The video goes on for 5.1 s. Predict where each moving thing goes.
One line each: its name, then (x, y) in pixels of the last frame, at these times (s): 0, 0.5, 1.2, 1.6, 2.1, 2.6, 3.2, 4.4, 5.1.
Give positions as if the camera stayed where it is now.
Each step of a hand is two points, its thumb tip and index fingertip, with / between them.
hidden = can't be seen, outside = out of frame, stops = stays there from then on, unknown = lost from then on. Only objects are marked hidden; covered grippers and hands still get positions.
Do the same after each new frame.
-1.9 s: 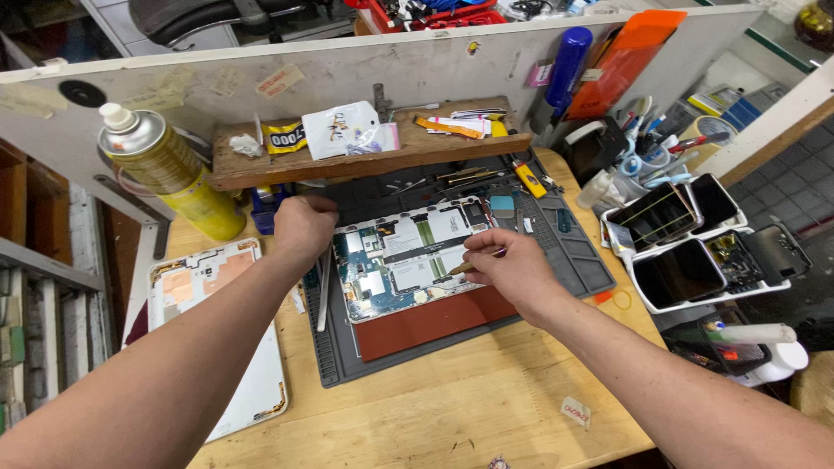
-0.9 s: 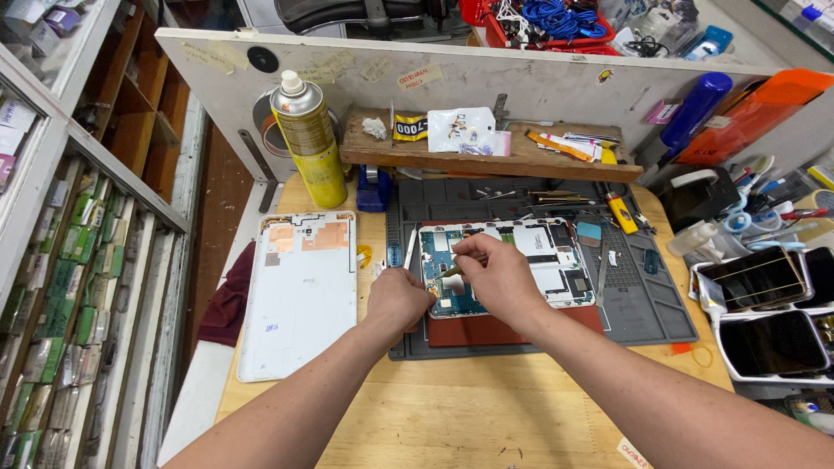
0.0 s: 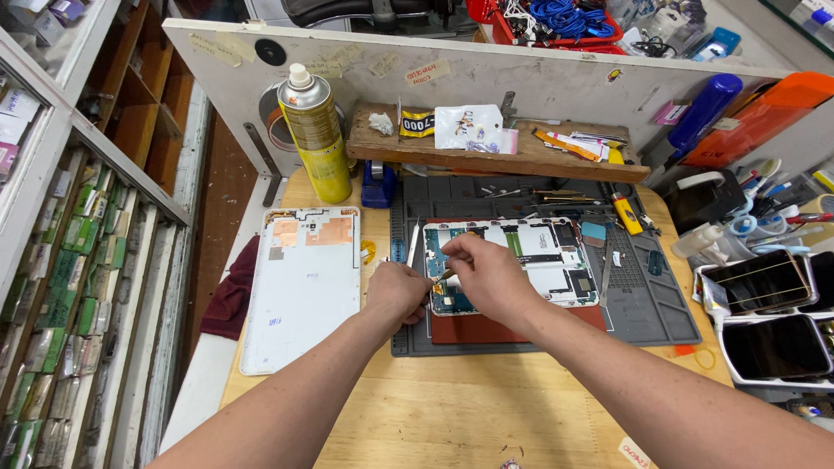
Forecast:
small brass precision screwdriver: (447, 274) (431, 262) (432, 264) (432, 265) (442, 267) (447, 260) (489, 251) (437, 261) (429, 250)
opened tablet with exposed circuit board: (509, 266) (511, 266) (511, 264) (507, 265) (504, 265) (494, 256) (494, 256) (495, 262) (497, 262)
left hand: (432, 280)/(428, 292) (431, 284)/(427, 293) (428, 281)/(426, 292) (430, 283)/(423, 295) (422, 284)/(426, 276) (432, 274)/(427, 274) (424, 205)/(432, 202) (424, 278)/(421, 278) (419, 277)/(418, 272)
right hand: (449, 260)/(445, 252) (435, 261)/(422, 256) (424, 273)/(419, 273) (436, 275)/(421, 264) (446, 261)/(441, 257) (455, 258)/(451, 238) (498, 240)/(495, 232) (441, 248)/(439, 243) (430, 250)/(437, 244)

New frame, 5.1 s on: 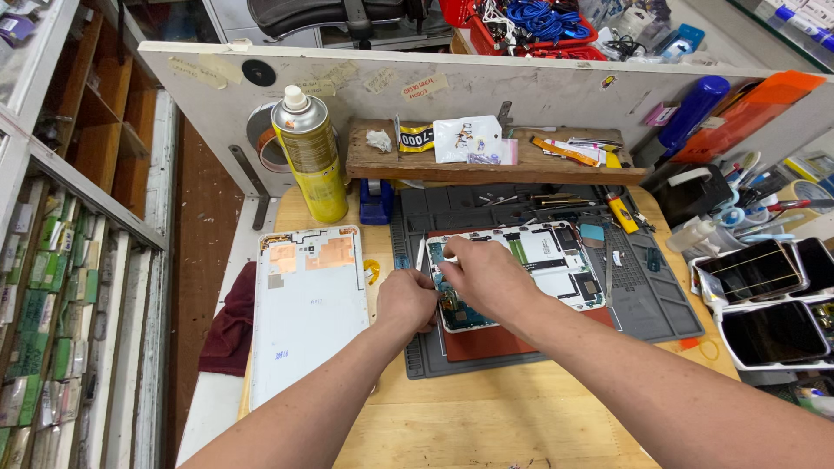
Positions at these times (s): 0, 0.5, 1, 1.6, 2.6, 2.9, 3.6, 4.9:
small brass precision screwdriver: (446, 267) (430, 266) (427, 265) (424, 265) (459, 270) (478, 259) (507, 254) (449, 258)
left hand: (434, 294)/(431, 289) (433, 293)/(427, 288) (430, 285)/(429, 285) (438, 291)/(431, 290) (441, 290)/(435, 284) (440, 276)/(436, 277) (416, 217)/(418, 219) (435, 280)/(432, 274)
right hand: (447, 268)/(452, 261) (439, 270)/(421, 248) (432, 270)/(416, 275) (433, 265)/(427, 259) (462, 264)/(454, 248) (480, 254)/(476, 240) (511, 246)/(509, 239) (452, 248)/(449, 239)

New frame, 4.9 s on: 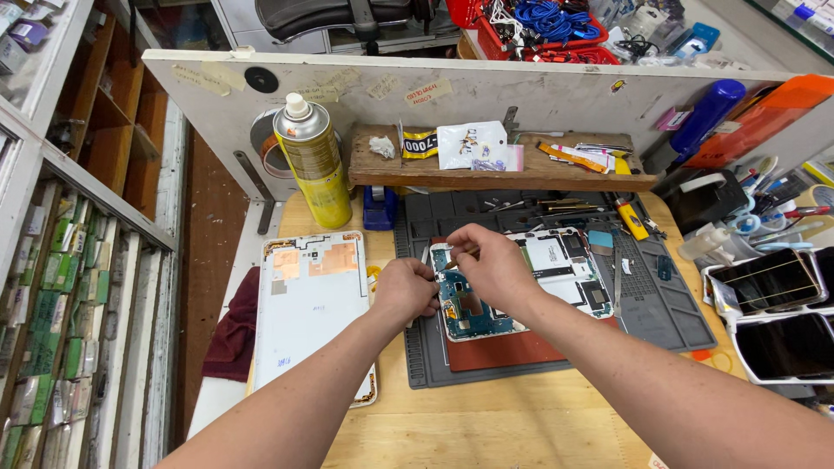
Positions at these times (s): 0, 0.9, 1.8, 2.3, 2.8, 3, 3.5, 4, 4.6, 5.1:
small brass precision screwdriver: (452, 264) (430, 261) (439, 261) (437, 257) (444, 262) (448, 262) (477, 257) (516, 254) (483, 260) (457, 270)
left hand: (438, 286)/(436, 279) (435, 286)/(433, 282) (435, 284)/(432, 279) (433, 285)/(432, 278) (437, 285)/(434, 281) (437, 285)/(433, 280) (443, 267)/(443, 260) (451, 219)/(441, 224) (424, 271)/(424, 280) (433, 280)/(433, 288)
right hand: (455, 255)/(452, 245) (440, 263)/(418, 247) (439, 247)/(428, 243) (439, 253)/(432, 243) (450, 251)/(437, 244) (453, 253)/(446, 246) (492, 247)/(489, 242) (530, 244)/(529, 243) (490, 251)/(487, 247) (465, 260)/(463, 253)

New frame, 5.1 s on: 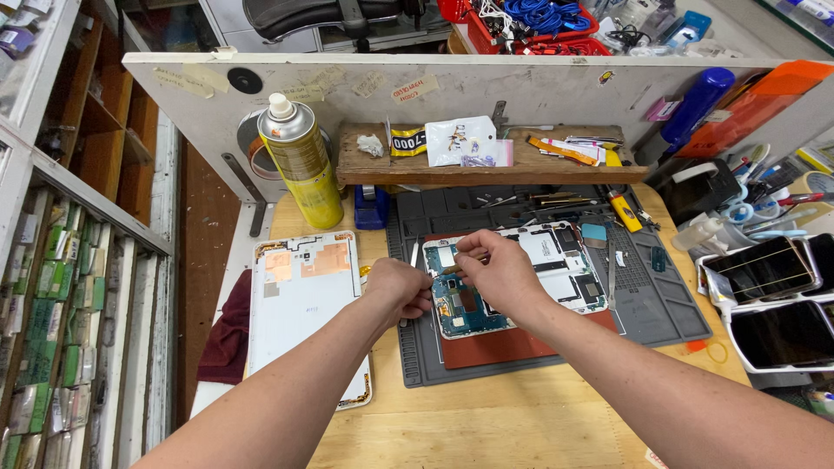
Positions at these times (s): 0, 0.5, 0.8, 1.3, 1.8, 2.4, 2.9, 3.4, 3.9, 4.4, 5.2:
small brass precision screwdriver: (452, 268) (443, 267) (429, 266) (420, 266) (426, 263) (431, 260) (438, 259) (444, 259) (465, 264) (505, 259) (505, 243)
left hand: (428, 280)/(429, 287) (429, 278)/(428, 283) (428, 281)/(427, 289) (431, 279)/(425, 285) (428, 281)/(426, 289) (420, 279)/(423, 270) (431, 277)/(432, 271) (430, 283)/(429, 275) (441, 280)/(439, 277) (434, 232)/(423, 235) (420, 226)/(420, 224)
right hand: (459, 259)/(458, 251) (446, 259)/(448, 250) (429, 257)/(428, 248) (419, 263)/(401, 258) (427, 255)/(419, 253) (437, 254)/(423, 251) (431, 258)/(415, 254) (447, 251)/(435, 240) (469, 251)/(467, 241) (514, 247)/(513, 240) (511, 235)/(508, 229)

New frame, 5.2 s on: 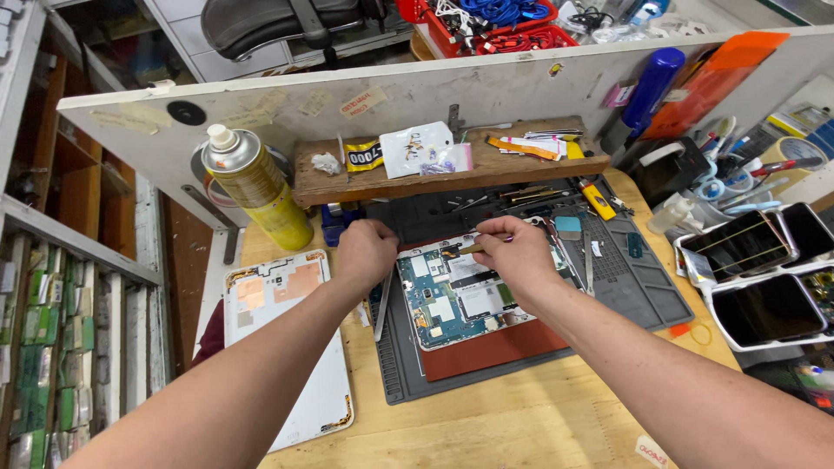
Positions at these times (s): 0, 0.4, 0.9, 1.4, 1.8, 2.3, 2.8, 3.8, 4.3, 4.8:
small brass precision screwdriver: (476, 248) (462, 252) (443, 248) (434, 246) (438, 248) (442, 246) (462, 244) (492, 254) (499, 258) (495, 271)
left hand: (390, 239)/(391, 236) (408, 289)/(390, 269) (408, 292)/(391, 269) (408, 294)/(392, 272) (408, 293)/(391, 271) (408, 293)/(391, 270) (429, 272)/(427, 262) (440, 269)/(454, 249) (416, 236)/(418, 204) (388, 219)/(393, 210)
right hand: (480, 239)/(478, 233) (465, 243)/(462, 236) (438, 233)/(434, 222) (434, 233)/(421, 234) (436, 234)/(428, 233) (444, 239)/(434, 234) (469, 233)/(460, 220) (496, 241)/(490, 235) (501, 243)/(495, 236) (498, 258)/(492, 249)

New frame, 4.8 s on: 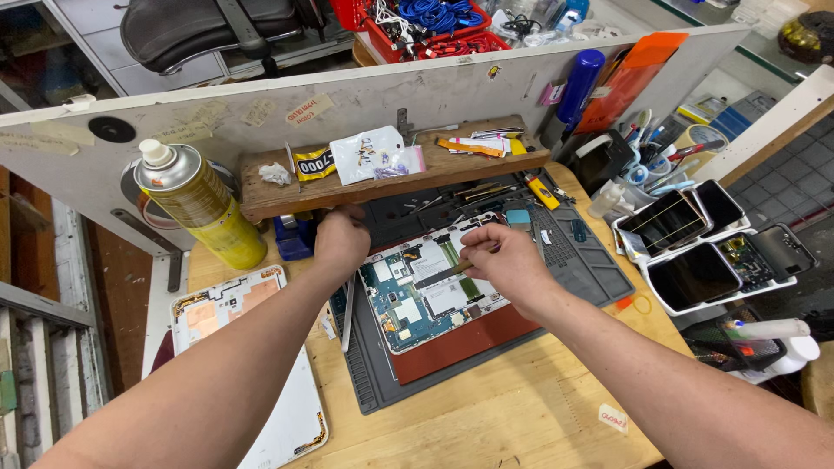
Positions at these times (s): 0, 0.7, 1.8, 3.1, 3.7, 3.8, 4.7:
small brass precision screwdriver: (467, 264) (448, 293) (421, 291) (430, 281) (443, 285) (447, 281) (475, 296)
opened tablet with exposed circuit board: (439, 278) (456, 281) (467, 275) stops
left hand: (356, 224)/(360, 216) (437, 332)/(418, 289) (442, 333)/(419, 297) (441, 334)/(423, 289) (438, 329)/(421, 288) (437, 321)/(421, 293) (389, 242)/(383, 244)
right hand: (468, 252)/(462, 244) (448, 282)/(445, 275) (434, 295)/(414, 285) (437, 275)/(419, 272) (448, 279)/(432, 267) (446, 272)/(440, 262) (473, 288)/(466, 281)

